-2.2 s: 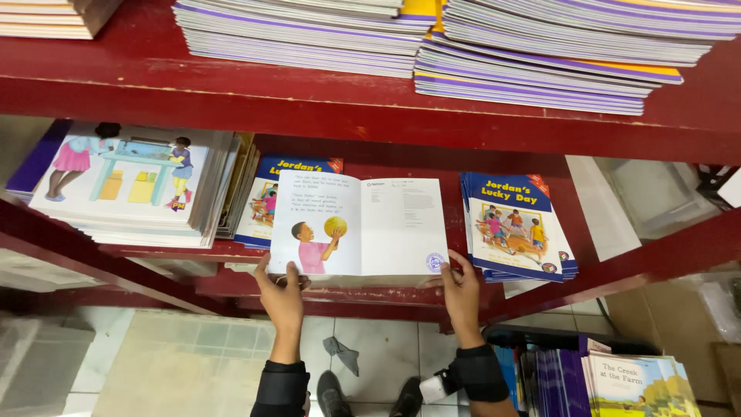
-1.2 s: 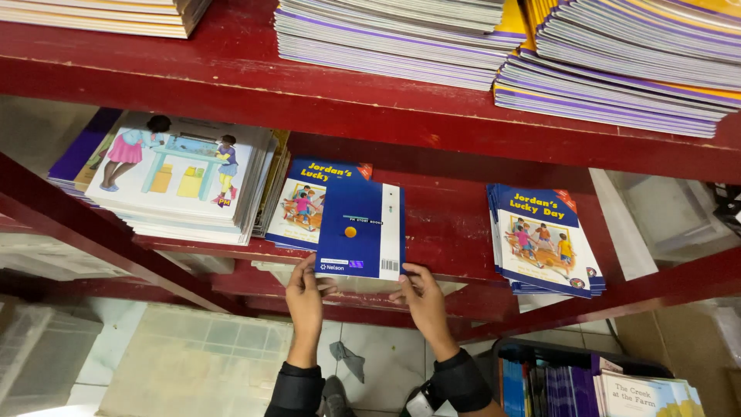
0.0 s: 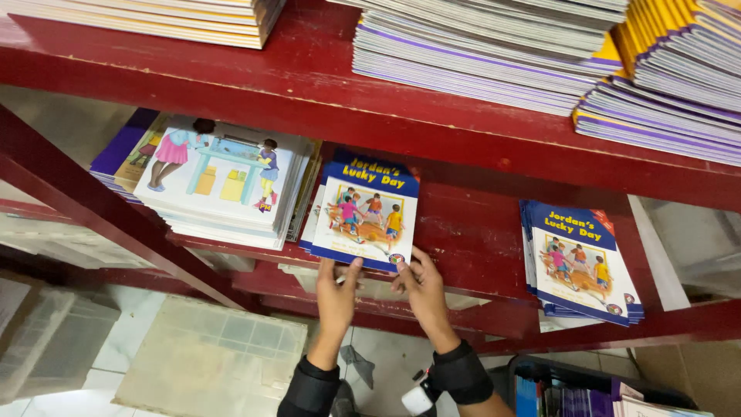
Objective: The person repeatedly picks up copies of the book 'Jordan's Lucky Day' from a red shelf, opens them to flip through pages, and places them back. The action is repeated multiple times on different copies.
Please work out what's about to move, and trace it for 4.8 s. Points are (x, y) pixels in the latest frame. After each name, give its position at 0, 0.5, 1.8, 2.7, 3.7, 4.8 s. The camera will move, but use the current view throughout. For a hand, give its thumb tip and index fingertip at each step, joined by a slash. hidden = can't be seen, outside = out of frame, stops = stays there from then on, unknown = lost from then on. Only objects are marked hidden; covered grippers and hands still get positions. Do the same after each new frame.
Jordan's Lucky Day book: (367, 213) (355, 215) (345, 208) stops
Jordan's Lucky Day book: (577, 261) (577, 261) (577, 261) (571, 252) (551, 237) (463, 249)
left hand: (359, 261)/(350, 251) (313, 256)/(289, 232) (343, 260)/(322, 234) (520, 275)/(511, 279) (495, 268)/(488, 265) (467, 307)/(471, 277)
right hand: (401, 264)/(404, 247) (385, 257)/(400, 239) (398, 274)/(414, 245) (572, 305)/(563, 294) (557, 304)/(555, 299) (483, 289)/(489, 272)

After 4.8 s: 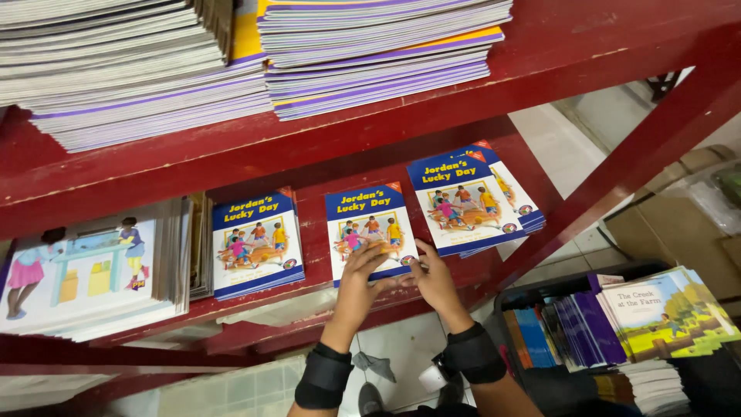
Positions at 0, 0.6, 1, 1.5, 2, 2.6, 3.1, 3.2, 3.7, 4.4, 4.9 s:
Jordan's Lucky Day book: (370, 233) (372, 231) (374, 231) (339, 237) (337, 241) (313, 241) (316, 245) (320, 243) (337, 230) (257, 256) (247, 250)
left hand: (393, 282)/(385, 254) (395, 279)/(391, 256) (383, 254)/(385, 248) (284, 282)/(277, 276) (273, 298)/(259, 288) (287, 297)/(286, 283) (296, 292)/(291, 280) (299, 289)/(294, 279) (317, 283)/(310, 274) (269, 287)/(264, 279) (244, 293)/(229, 286)
right hand: (410, 259)/(413, 240) (417, 255)/(423, 246) (419, 259)/(421, 246) (426, 259)/(426, 246) (427, 256)/(428, 245) (356, 283)/(356, 266) (364, 281)/(368, 276) (367, 279)/(376, 290) (368, 267)/(369, 245) (308, 298)/(309, 277) (304, 287)/(304, 264)

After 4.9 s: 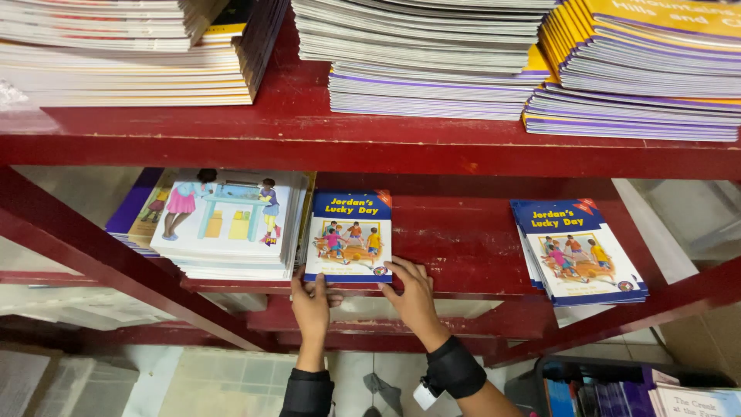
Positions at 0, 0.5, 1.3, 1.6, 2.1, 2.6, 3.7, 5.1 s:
Jordan's Lucky Day book: (578, 249) (578, 249) (578, 249) (552, 241) (485, 247) (478, 252) (479, 252) (438, 253)
left hand: (321, 276)/(306, 265) (322, 272)/(299, 278) (520, 272)/(505, 281) (511, 270)/(498, 274) (435, 273)/(436, 278) (471, 284)/(461, 264) (498, 303)/(500, 283) (367, 288)/(338, 281)
right hand: (381, 286)/(387, 264) (387, 279)/(396, 255) (569, 291)/(566, 284) (541, 308)/(528, 316) (489, 300)/(476, 303) (499, 289)/(483, 292) (524, 284)/(491, 291) (508, 292)/(497, 296)

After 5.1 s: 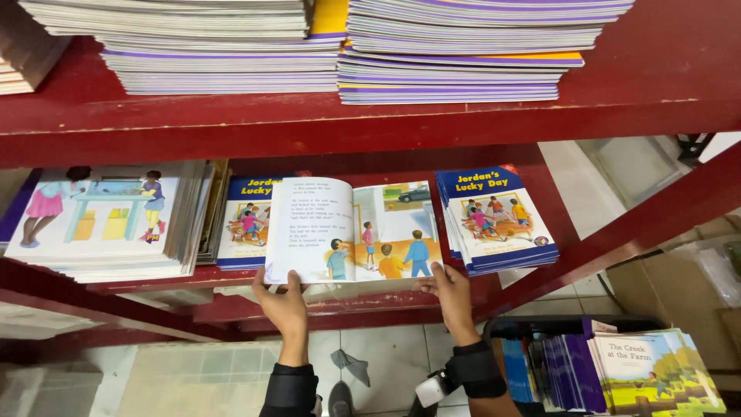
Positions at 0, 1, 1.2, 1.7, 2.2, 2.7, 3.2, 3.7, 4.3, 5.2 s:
Jordan's Lucky Day book: (353, 232) (331, 223) (329, 222) (349, 227) (331, 217) (283, 221) (270, 219) (267, 214) stops
Jordan's Lucky Day book: (497, 217) (497, 217) (497, 217) (497, 217) (497, 217) (497, 217) (497, 217) (497, 217) (497, 217) (464, 205)
left hand: (292, 272)/(261, 267) (298, 275)/(294, 264) (300, 275)/(296, 261) (307, 275)/(311, 259) (353, 285)/(338, 246) (278, 258)/(270, 248) (248, 262)/(229, 257) (248, 259)/(232, 255) (350, 244)/(343, 242) (434, 234)/(432, 236)
right hand: (435, 264)/(427, 268) (360, 269)/(363, 250) (355, 273)/(356, 256) (379, 268)/(384, 255) (357, 263)/(373, 238) (325, 270)/(333, 249) (317, 257)/(323, 238) (315, 250)/(320, 231) (430, 241)/(430, 231) (474, 257)/(480, 242)

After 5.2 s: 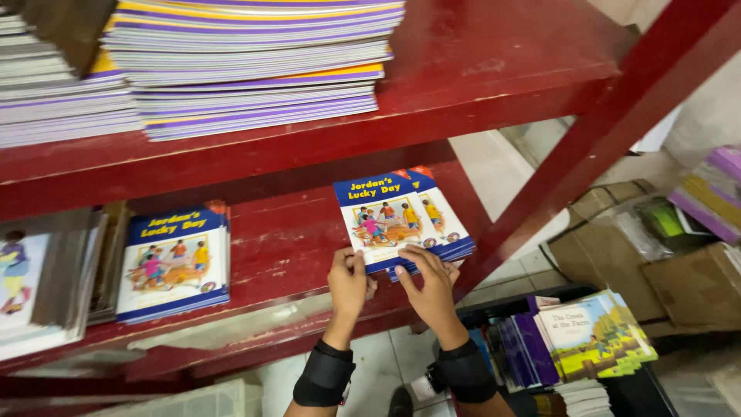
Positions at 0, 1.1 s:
Jordan's Lucky Day book: (387, 218) (312, 259)
left hand: (361, 252)/(361, 253) (313, 288)/(304, 274)
right hand: (398, 270)/(402, 254) (360, 282)/(363, 265)

